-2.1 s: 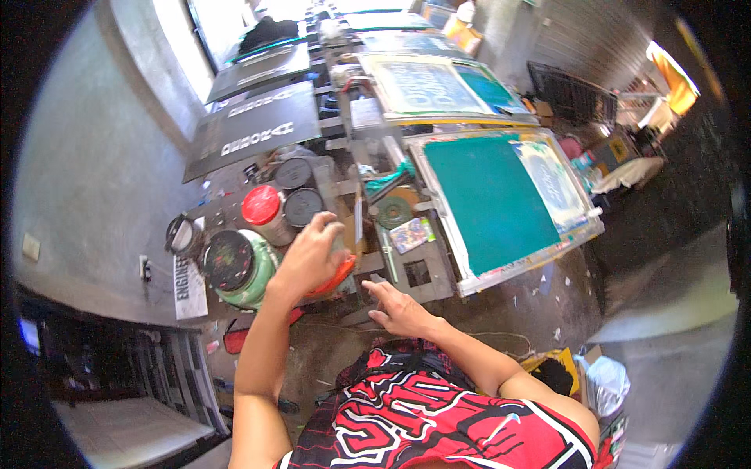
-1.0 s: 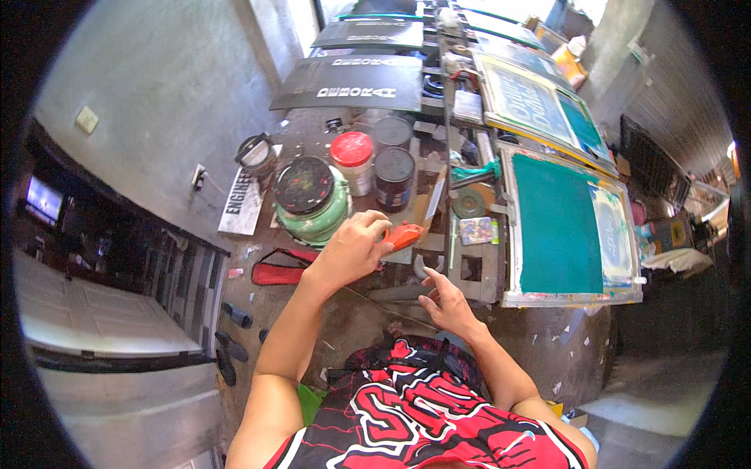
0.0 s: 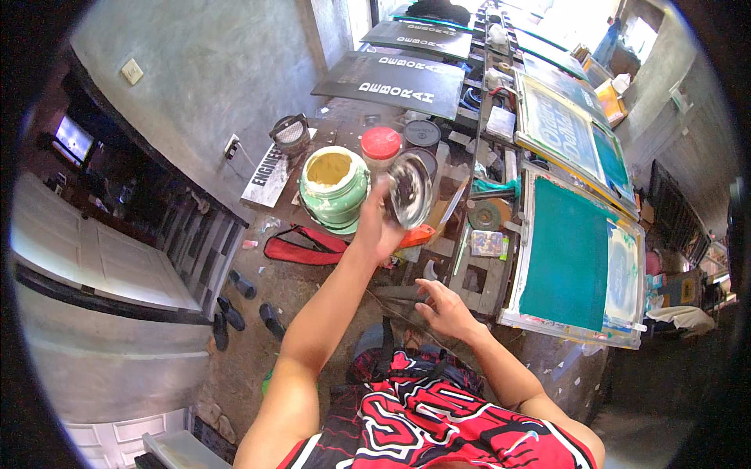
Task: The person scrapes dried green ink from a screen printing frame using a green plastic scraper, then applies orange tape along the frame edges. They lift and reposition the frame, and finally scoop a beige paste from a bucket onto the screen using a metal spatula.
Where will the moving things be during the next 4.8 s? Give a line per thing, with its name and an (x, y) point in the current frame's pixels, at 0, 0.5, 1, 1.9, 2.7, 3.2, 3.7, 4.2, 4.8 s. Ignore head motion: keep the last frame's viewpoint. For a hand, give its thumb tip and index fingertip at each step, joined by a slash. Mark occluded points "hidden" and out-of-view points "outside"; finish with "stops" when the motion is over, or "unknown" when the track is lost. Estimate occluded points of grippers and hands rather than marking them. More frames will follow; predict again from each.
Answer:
green plastic bucket of beige paste: (336, 190) (336, 190) (336, 190) (333, 216) (434, 255) (570, 375) (608, 328) (614, 265) (614, 280)
black paint-stained bucket lid: (410, 189) (407, 159) stops
long metal spatula: hidden hidden hidden hidden hidden (632, 326) (632, 326) (632, 326) (626, 308)
left hand: (392, 180)/(406, 171) (395, 178)/(404, 175) (336, 215)/(350, 198) (312, 235)/(326, 226) (387, 286)/(398, 246) (535, 378)/(552, 334) (584, 340)/(589, 315) (601, 295)/(592, 269) (607, 315)/(588, 286)
right hand: (420, 307)/(418, 280) (406, 284)/(408, 263) (358, 250)/(371, 232) (336, 255)/(347, 243) (438, 310)/(464, 289) (540, 404)/(556, 397) (589, 385)/(590, 382) (625, 345)/(625, 340) (636, 318)/(636, 312)

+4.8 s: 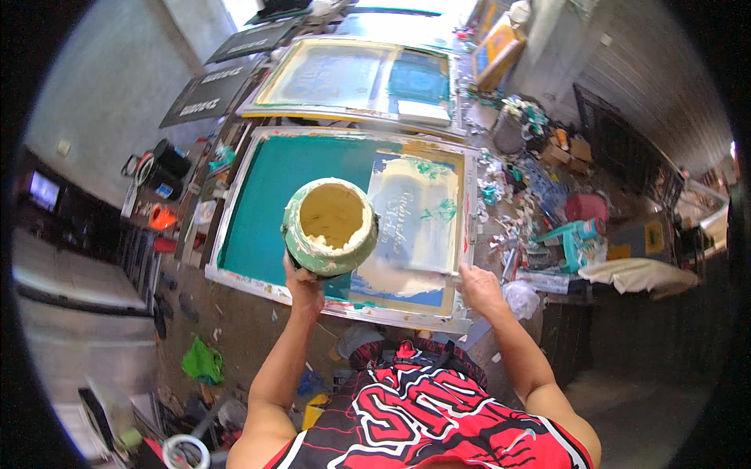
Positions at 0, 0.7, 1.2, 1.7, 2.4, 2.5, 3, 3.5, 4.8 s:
green plastic bucket of beige paste: (330, 226) (343, 272) (335, 275) (328, 280) (315, 284) (316, 285) (319, 285) (327, 286) (313, 265)
long metal spatula: (429, 269) (480, 277) (456, 273) (451, 284) (413, 297) (415, 288) (377, 288) (379, 299) (440, 252)
left hand: (310, 275)/(293, 238) (319, 309)/(274, 278) (307, 310)/(260, 280) (293, 312)/(254, 285) (293, 322)/(253, 295) (291, 323)/(255, 293) (290, 323)/(251, 289) (301, 319)/(258, 291) (301, 308)/(269, 295)
right hand: (464, 284)/(465, 274) (548, 274)/(547, 255) (515, 270)/(513, 252) (502, 277)/(508, 268) (470, 287)/(476, 289) (462, 288)/(469, 281) (399, 303)/(403, 292) (390, 300)/(390, 281) (493, 267)/(503, 265)

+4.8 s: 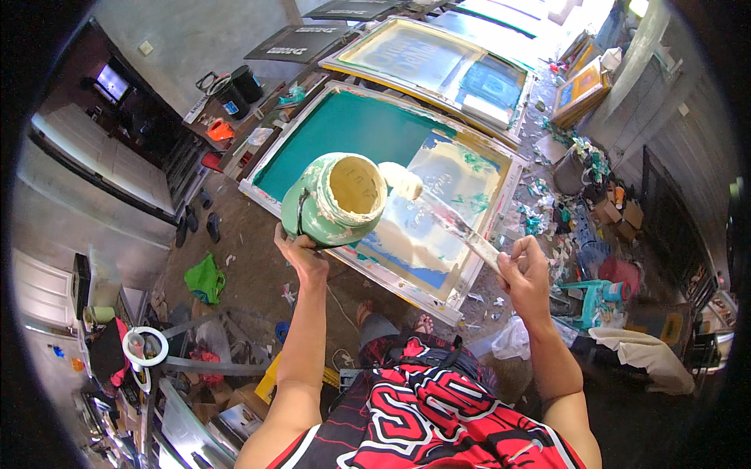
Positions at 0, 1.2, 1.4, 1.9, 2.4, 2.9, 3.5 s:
green plastic bucket of beige paste: (334, 200) (362, 160) (368, 160) (375, 164) (391, 191) (387, 204) (385, 215)
long metal spatula: (451, 219) (472, 208) (467, 217) (472, 241) (444, 234) (423, 222) (420, 254)
left hand: (309, 237)/(287, 219) (321, 176)/(311, 154) (328, 176)/(319, 153) (334, 176)/(325, 149) (346, 192)/(342, 152) (341, 206)/(338, 164) (340, 214)/(332, 173)
right hand: (499, 254)/(509, 257) (463, 254)/(472, 240) (457, 267)/(465, 256) (479, 294)/(488, 279) (461, 271)/(465, 250) (443, 254)/(430, 224) (425, 259)/(425, 246)

